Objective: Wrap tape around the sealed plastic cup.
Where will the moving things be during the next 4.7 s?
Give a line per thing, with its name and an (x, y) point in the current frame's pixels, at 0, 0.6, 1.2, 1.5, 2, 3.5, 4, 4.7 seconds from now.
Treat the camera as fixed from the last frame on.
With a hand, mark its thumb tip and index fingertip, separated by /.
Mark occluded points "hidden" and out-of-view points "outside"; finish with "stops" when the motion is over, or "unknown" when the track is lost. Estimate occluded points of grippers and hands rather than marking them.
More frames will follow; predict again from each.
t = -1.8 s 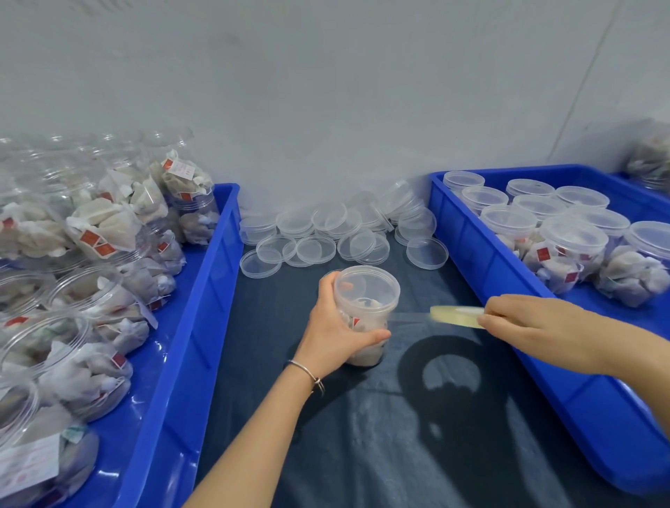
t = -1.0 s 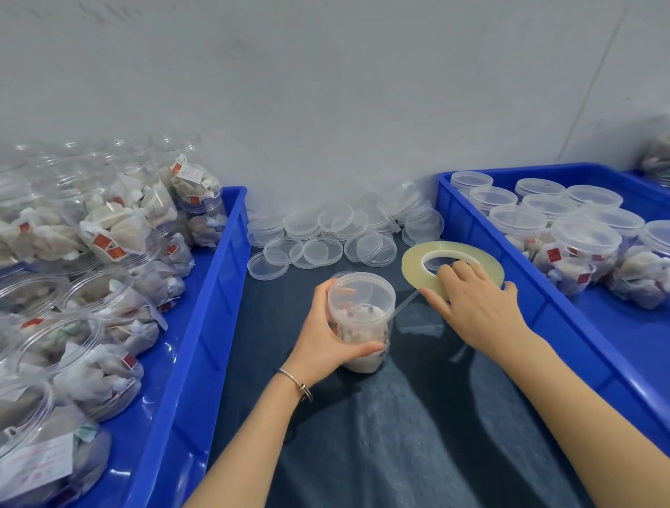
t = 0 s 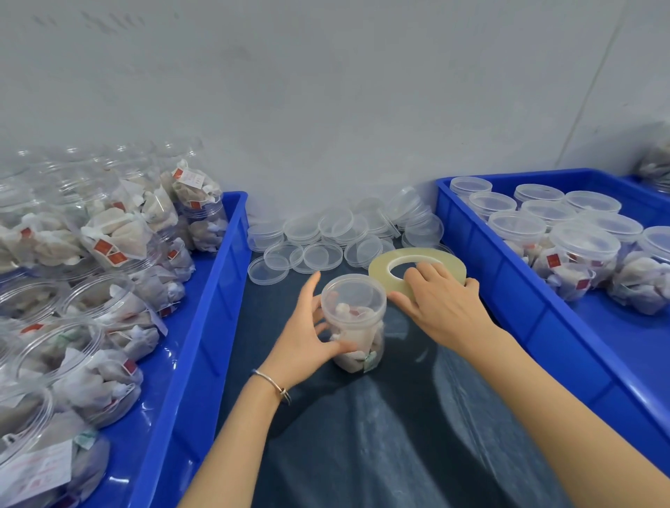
lidded clear plastic cup of sachets: (355, 323) (349, 323) (355, 337) (355, 340) (355, 338) (349, 324) (357, 321) (357, 318)
roll of clear yellowish tape: (417, 272) (432, 287) (442, 266) (409, 274) (396, 275) (423, 277) stops
left hand: (360, 354)/(335, 281) (373, 328)/(343, 283) (363, 355)/(351, 292) (353, 362)/(340, 291) (351, 359)/(345, 299) (365, 319)/(351, 274) (385, 299)/(375, 272) (384, 288)/(375, 277)
right hand: (390, 289)/(411, 289) (416, 308)/(450, 311) (424, 288)/(445, 292) (396, 288)/(415, 295) (383, 289)/(399, 291) (395, 293)/(419, 294) (404, 295)/(427, 299) (394, 294)/(424, 297)

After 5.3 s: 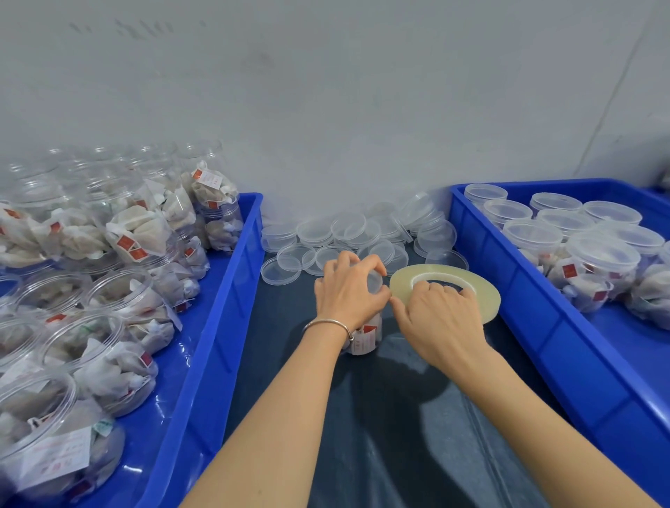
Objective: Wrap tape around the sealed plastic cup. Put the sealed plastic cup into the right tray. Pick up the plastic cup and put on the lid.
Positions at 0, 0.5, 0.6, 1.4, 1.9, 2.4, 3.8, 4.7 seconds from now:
lidded clear plastic cup of sachets: (363, 314) (362, 310) (350, 298) (396, 291) outside (598, 277) hidden hidden
roll of clear yellowish tape: (445, 294) (451, 306) (397, 300) (420, 323) stops
clear plastic cup of sachets: (132, 313) (132, 313) (132, 313) (132, 313) (132, 313) (132, 313) (132, 313) (194, 264)
left hand: (383, 286)/(383, 274) (381, 278)/(380, 267) (366, 263)/(364, 256) (405, 283)/(400, 261) unknown
right hand: (391, 292)/(417, 301) (394, 286)/(415, 307) (369, 291)/(387, 318) (369, 327)/(381, 260) (609, 287)/outside (583, 299)/(601, 287) (172, 320)/(189, 266) (194, 321)/(254, 240)

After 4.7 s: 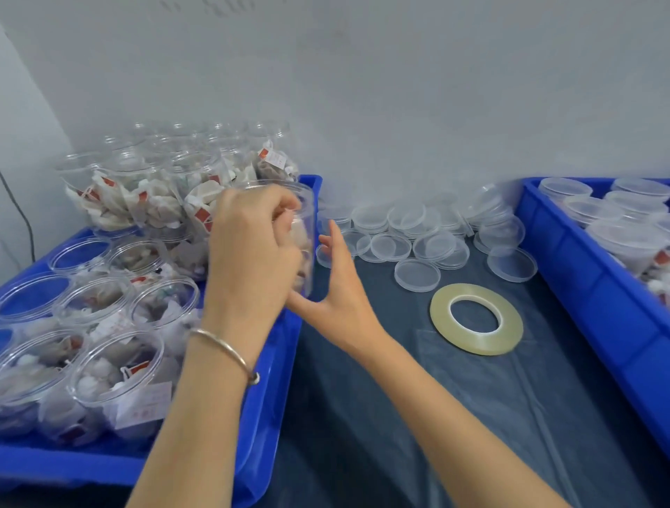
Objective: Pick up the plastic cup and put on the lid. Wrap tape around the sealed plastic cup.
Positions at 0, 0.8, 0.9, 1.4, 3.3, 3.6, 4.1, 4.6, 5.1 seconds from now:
roll of clear yellowish tape: (475, 317) (475, 317) (475, 317) (475, 317) (475, 317) (475, 317) (507, 331) (535, 357) (523, 334)
clear plastic cup of sachets: (281, 239) (403, 311) (402, 311) (418, 312) (445, 329) (447, 329) (453, 318) stops
round clear plastic lid: (417, 274) (417, 274) (417, 274) (475, 268) (437, 294) (442, 293) stops
left hand: (289, 218)/(304, 206) (429, 340)/(387, 273) (426, 338)/(390, 277) (449, 332)/(407, 286) (456, 350)/(450, 307) (482, 334)/(449, 299) (403, 300)/(389, 278) (514, 317)/(499, 278) (506, 320)/(505, 311)
right hand: (276, 294)/(329, 221) (435, 309)/(422, 271) (417, 307)/(415, 269) (476, 274)/(482, 278) (410, 315)/(396, 305) (427, 282)/(407, 271) (488, 351)/(499, 342) (542, 336)/(532, 362) (534, 321)/(520, 346)

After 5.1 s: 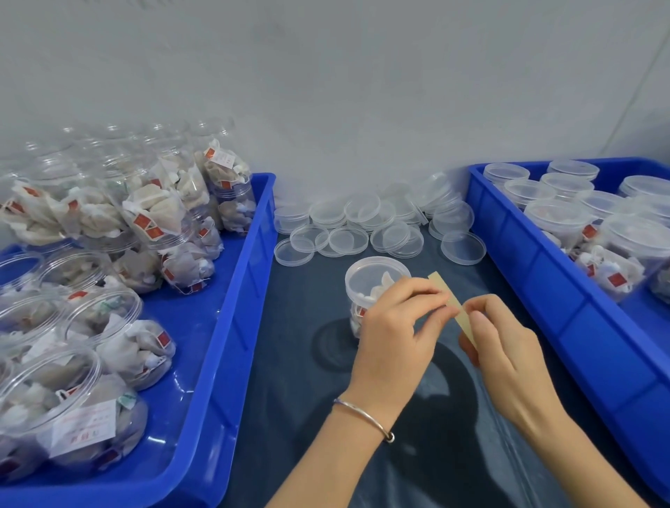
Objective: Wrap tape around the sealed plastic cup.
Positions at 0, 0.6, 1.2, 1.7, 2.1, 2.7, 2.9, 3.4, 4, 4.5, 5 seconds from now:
roll of clear yellowish tape: (456, 314) (466, 309) (456, 315) (452, 313) (470, 301) (484, 297) (480, 298) (477, 299) (473, 302) (472, 302) (460, 305)
clear plastic cup of sachets: (372, 306) (372, 306) (372, 306) (372, 306) (372, 306) (372, 306) (372, 306) (380, 306) (386, 305) stops
left hand: (443, 303)/(442, 293) (452, 280)/(453, 276) (443, 303)/(443, 307) (438, 307)/(438, 307) (435, 276)/(434, 286) (339, 321)/(347, 323) (345, 317)/(351, 319) (348, 308)/(355, 313) (362, 299)/(359, 270) (365, 298)/(362, 270) (415, 318)/(377, 274)
right hand: (466, 301)/(458, 325) (483, 312)/(480, 305) (458, 323)/(459, 315) (450, 327)/(458, 316) (462, 313)/(465, 283) (426, 313)/(416, 274) (422, 313)/(413, 280) (417, 316)/(418, 296) (418, 307)/(411, 283) (417, 306)/(404, 271) (426, 312)/(432, 262)

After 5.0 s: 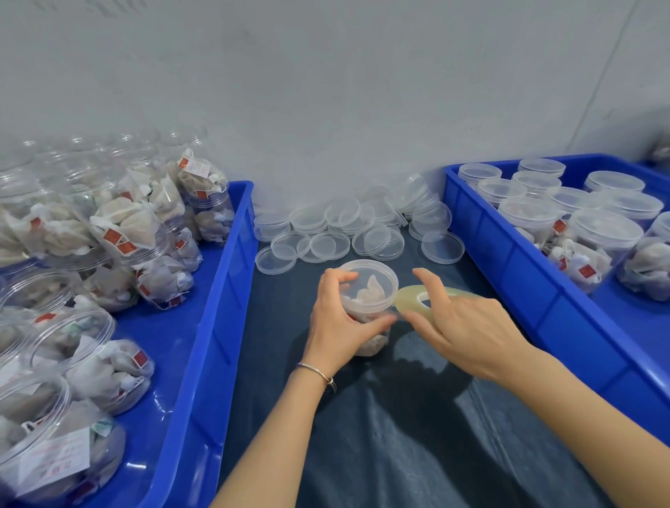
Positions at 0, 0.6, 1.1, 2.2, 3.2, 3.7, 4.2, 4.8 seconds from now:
roll of clear yellowish tape: (440, 306) (455, 278) (435, 254) (413, 253) (457, 263) (447, 250) (400, 253) (408, 256)
clear plastic cup of sachets: (367, 310) (358, 310) (354, 309) (353, 305) (349, 317) (353, 326) (352, 327) (356, 313)
round clear plastic lid: (367, 284) (357, 284) (355, 284) (354, 280) (347, 290) (352, 300) (351, 302) (358, 286)
left hand: (398, 320)/(358, 279) (385, 323)/(349, 281) (381, 324)/(347, 280) (368, 323)/(329, 258) (371, 325)/(340, 273) (364, 344)/(338, 291) (364, 346)/(344, 285) (354, 325)/(336, 276)
right hand: (408, 314)/(412, 263) (443, 296)/(461, 302) (410, 269)/(432, 274) (391, 268)/(411, 273) (461, 289)/(469, 290) (428, 270)/(444, 270) (385, 268)/(396, 270) (393, 268)/(405, 273)

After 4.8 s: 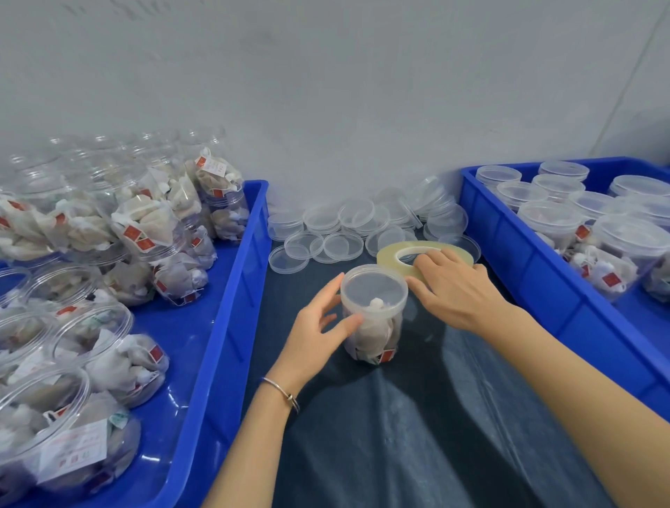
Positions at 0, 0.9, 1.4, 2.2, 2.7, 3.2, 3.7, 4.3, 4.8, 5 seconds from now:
roll of clear yellowish tape: (424, 260) (453, 270) (453, 264) (415, 268) (424, 265) (420, 265) (425, 258) (414, 262) stops
clear plastic cup of sachets: (373, 317) (370, 312) (367, 311) (367, 326) (369, 334) (362, 320) (366, 319) (365, 322) stops
round clear plastic lid: (374, 289) (369, 286) (365, 285) (365, 298) (367, 308) (360, 293) (363, 290) (362, 293) stops
left hand: (367, 328)/(350, 278) (400, 321)/(355, 270) (394, 323)/(350, 274) (365, 352)/(358, 287) (363, 364)/(366, 294) (366, 345)/(352, 260) (419, 294)/(379, 268) (399, 296)/(373, 270) (393, 289)/(375, 276) (394, 292)/(376, 277)
right hand: (408, 271)/(421, 276) (439, 288)/(454, 291) (438, 288)/(449, 283) (408, 289)/(413, 286) (435, 289)/(438, 285) (419, 285)/(432, 288) (417, 277)/(431, 279) (399, 281)/(416, 282) (396, 283)/(411, 281) (397, 284)/(411, 286)

